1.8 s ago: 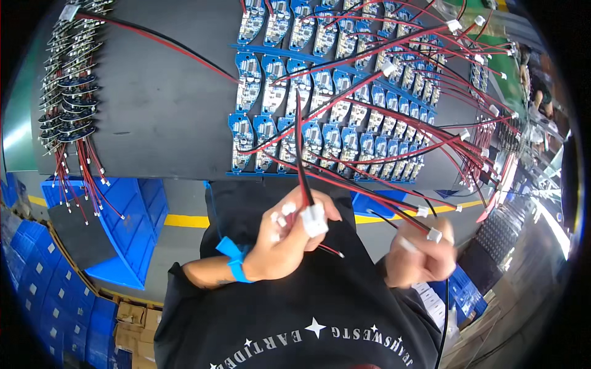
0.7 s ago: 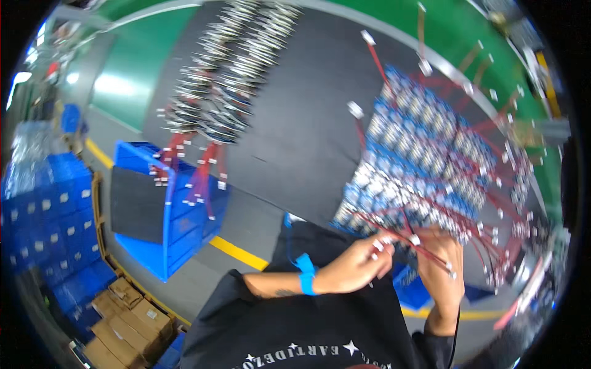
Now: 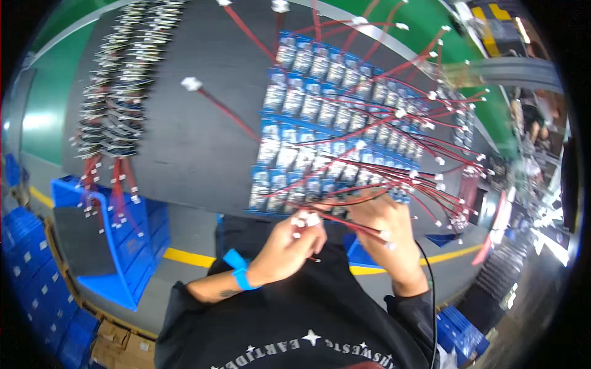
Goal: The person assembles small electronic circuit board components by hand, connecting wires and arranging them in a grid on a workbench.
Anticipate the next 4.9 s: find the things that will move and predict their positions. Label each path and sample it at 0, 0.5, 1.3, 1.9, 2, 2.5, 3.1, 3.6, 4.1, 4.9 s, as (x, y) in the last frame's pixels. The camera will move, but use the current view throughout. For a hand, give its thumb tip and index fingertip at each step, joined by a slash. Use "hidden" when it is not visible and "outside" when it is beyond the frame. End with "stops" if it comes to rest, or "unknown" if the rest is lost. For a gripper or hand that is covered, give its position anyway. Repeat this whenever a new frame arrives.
bundle of red and black wires: (301, 227) (307, 232) (311, 237) (314, 241) (315, 239) (320, 231) (307, 243) (314, 240) (301, 243) (318, 238)
small bunch of red and black wires: hidden hidden hidden hidden hidden (473, 203) (469, 238) hidden hidden hidden
left hand: (318, 225)/(322, 231) (322, 227)/(334, 206) (318, 265)/(322, 263) (320, 246)/(321, 255) (320, 245)/(321, 253) (324, 239)/(324, 246) (327, 251)/(330, 235) (329, 247)/(330, 247) (317, 239)/(327, 250) (334, 243)/(345, 238)
right hand: (361, 222)/(357, 213) (351, 230)/(357, 219) (317, 265)/(324, 241) (462, 203)/(468, 202) (463, 200)/(467, 198) (473, 204)/(473, 203) (461, 254)/(451, 252) (360, 252)/(366, 237) (375, 260)/(394, 249) (374, 224)/(377, 220)

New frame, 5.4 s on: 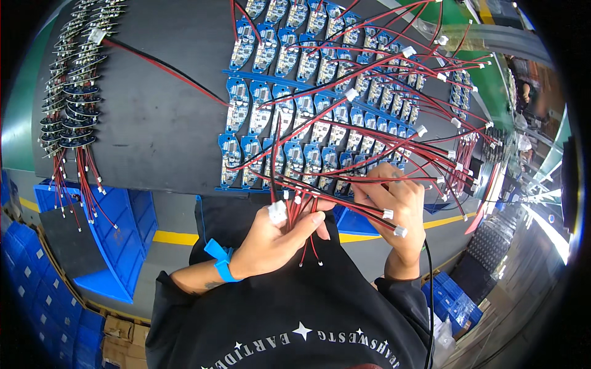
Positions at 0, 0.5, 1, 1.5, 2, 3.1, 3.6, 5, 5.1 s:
bundle of red and black wires: (299, 212) (308, 213) (318, 225) (306, 221) (317, 209) (327, 231) (324, 229) (333, 212) (335, 213)
left hand: (317, 214)/(330, 203) (324, 221)/(333, 211) (339, 233)/(347, 234) (328, 221)/(337, 223) (338, 219)/(341, 222) (352, 237)/(359, 227) (341, 234)/(342, 236) (340, 220)/(350, 225) (341, 221)/(352, 226)
right hand: (360, 192)/(362, 186) (357, 193)/(356, 185) (370, 230)/(373, 224) (411, 215)/(409, 214) (356, 227)/(360, 216) (354, 238)/(357, 221) (428, 207)/(424, 208) (387, 192)/(381, 199) (397, 212)/(386, 211)

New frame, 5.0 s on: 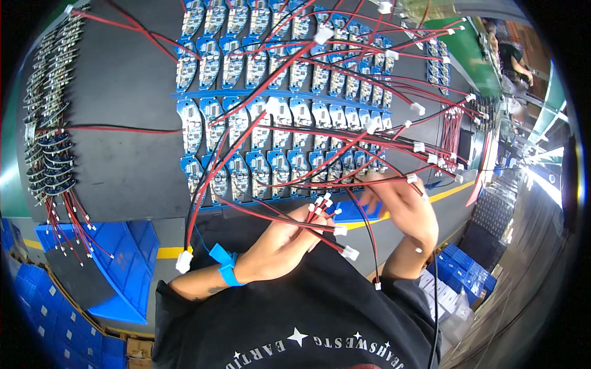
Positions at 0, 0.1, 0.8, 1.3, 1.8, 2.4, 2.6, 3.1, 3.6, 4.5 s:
bundle of red and black wires: (314, 214) (316, 215) (310, 221) (315, 224) (327, 220) (318, 217) (318, 220) (317, 216) (329, 217) (327, 236)
left hand: (321, 222)/(334, 224) (322, 222)/(336, 225) (323, 219)/(337, 207) (324, 225)/(333, 226) (335, 227)/(344, 225) (329, 222)/(342, 222) (327, 224)/(340, 224) (327, 218)/(339, 222) (336, 223)/(345, 227) (336, 231)/(345, 226)
right hand: (370, 184)/(365, 192) (384, 203)/(372, 204) (428, 262)/(423, 265) (363, 187)/(368, 184) (382, 190)/(386, 183) (447, 234)/(441, 235) (409, 187)/(406, 188) (381, 180)/(384, 184) (378, 180)/(384, 177) (393, 181)/(388, 187)

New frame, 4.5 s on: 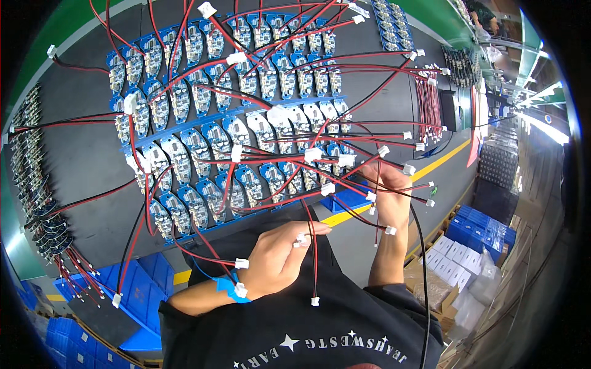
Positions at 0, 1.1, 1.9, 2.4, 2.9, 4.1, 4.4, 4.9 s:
bundle of red and black wires: (301, 241) (283, 228) (435, 190) hidden hidden hidden hidden hidden
blue circuit board panel: (189, 181) (189, 181) (189, 181) (189, 181) (196, 172) (212, 199) hidden hidden
blue circuit board panel: (303, 152) (303, 152) (303, 152) (303, 152) (310, 134) (343, 124) stops
blue circuit board panel: (171, 76) (171, 76) (171, 76) (171, 76) (191, 56) (196, 38) stops
blue circuit board panel: (286, 57) (286, 57) (286, 57) (286, 57) (311, 40) (300, 16) stops
strip of six circuit boards: hidden hidden hidden hidden hidden hidden (166, 230) (167, 268)
strip of six circuit boards: hidden hidden hidden hidden hidden hidden (286, 112) (259, 71)
left hand: (307, 235)/(320, 226) (297, 228)/(310, 222) (401, 251)/(418, 201) (101, 237)/(102, 213) (149, 133)/(141, 101) (146, 194)/(172, 171) (124, 212)/(150, 197) (135, 239)/(162, 239)
right hand: (368, 166)/(364, 173) (346, 163)/(352, 166) (426, 193)/(425, 194) (374, 143)/(378, 127) (350, 120)/(347, 95) (255, 142)/(234, 139) (326, 112)/(295, 101) (156, 214)/(146, 211)

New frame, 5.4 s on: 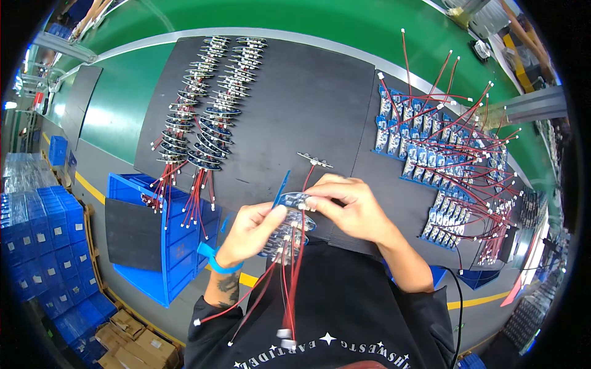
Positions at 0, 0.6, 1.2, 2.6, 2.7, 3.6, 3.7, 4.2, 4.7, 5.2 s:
small wired circuit board: (315, 161) (315, 161) (315, 161) (315, 161) (315, 161) (315, 161) (315, 161) (303, 162) (306, 144) (294, 59)
small wired circuit board: (295, 200) (306, 168) (306, 168) (306, 168) (306, 168) (306, 168) (306, 168) (306, 168) (299, 152) (289, 65)
small wired circuit board: hidden (294, 217) (303, 178) (303, 178) (303, 178) (303, 178) (303, 178) (303, 178) (296, 159) (286, 70)
small wired circuit board: hidden hidden (284, 215) (302, 187) (302, 187) (302, 187) (302, 187) (302, 187) (295, 167) (284, 75)
small wired circuit board: hidden hidden hidden (300, 196) (300, 196) (300, 196) (300, 196) (300, 196) (293, 174) (283, 80)
small wired circuit board: hidden hidden hidden (300, 248) (299, 259) (296, 206) (296, 206) (293, 202) (289, 181) (280, 85)
thin blue panel rail: (281, 190) (282, 198) (266, 183) (285, 191) (287, 196) (386, 175) (380, 170) (350, 147) (351, 154) (366, 184)
left hand: (283, 208)/(297, 214) (285, 217)/(296, 221) (267, 219)/(273, 231) (285, 252)/(277, 264) (284, 257)/(272, 272) (303, 223)/(277, 215) (307, 221)/(284, 208) (292, 210)/(285, 206) (287, 189)/(282, 188) (279, 91)/(271, 95)
right hand: (310, 205)/(305, 196) (307, 221)/(302, 209) (299, 220)/(293, 205) (304, 246)/(298, 238) (304, 258)/(298, 253) (378, 180)/(393, 162) (370, 173)/(381, 152) (323, 169)/(320, 156) (373, 173)/(373, 161) (382, 205)/(382, 198)

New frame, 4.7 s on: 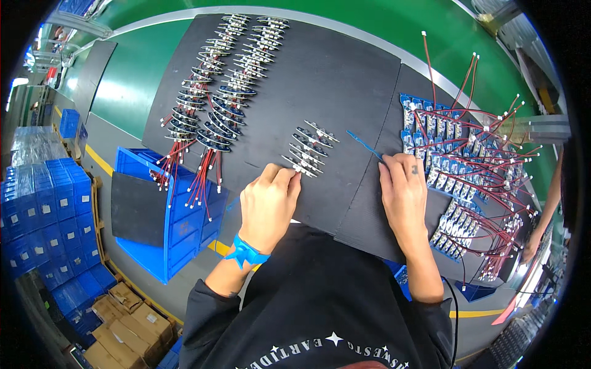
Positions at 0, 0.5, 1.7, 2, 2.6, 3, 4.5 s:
blue circuit board panel: (434, 131) (434, 131) (407, 161) (371, 141) (372, 175) hidden hidden
strip of six circuit boards: hidden hidden hidden hidden hidden (314, 194) (273, 208)
strip of six circuit boards: hidden hidden hidden hidden hidden (388, 158) (402, 122)
small wired circuit board: (321, 132) (316, 42) (317, 29) stops
small wired circuit board: (314, 139) (310, 47) (312, 35) stops
small wired circuit board: (309, 147) (307, 53) (309, 40) stops
small wired circuit board: (307, 154) (305, 58) (307, 45) stops
small wired circuit board: (305, 161) (303, 63) (305, 50) stops
small wired circuit board: (300, 168) (300, 68) (302, 54) stops
thin blue panel rail: (368, 148) (379, 181) hidden hidden hidden (417, 212) (417, 212)
left hand: (297, 176)/(292, 175) (298, 74)/(290, 78) (381, 115)/(380, 134) (327, 133)/(338, 129) (320, 169)/(331, 148) (300, 145)/(324, 166) (260, 189)/(260, 203)
right hand: (388, 170)/(389, 158) (393, 205)/(394, 197) (388, 201)/(386, 190) (396, 208)/(420, 192) (402, 176)/(382, 167) (413, 149)/(383, 142) (327, 187)/(331, 167)

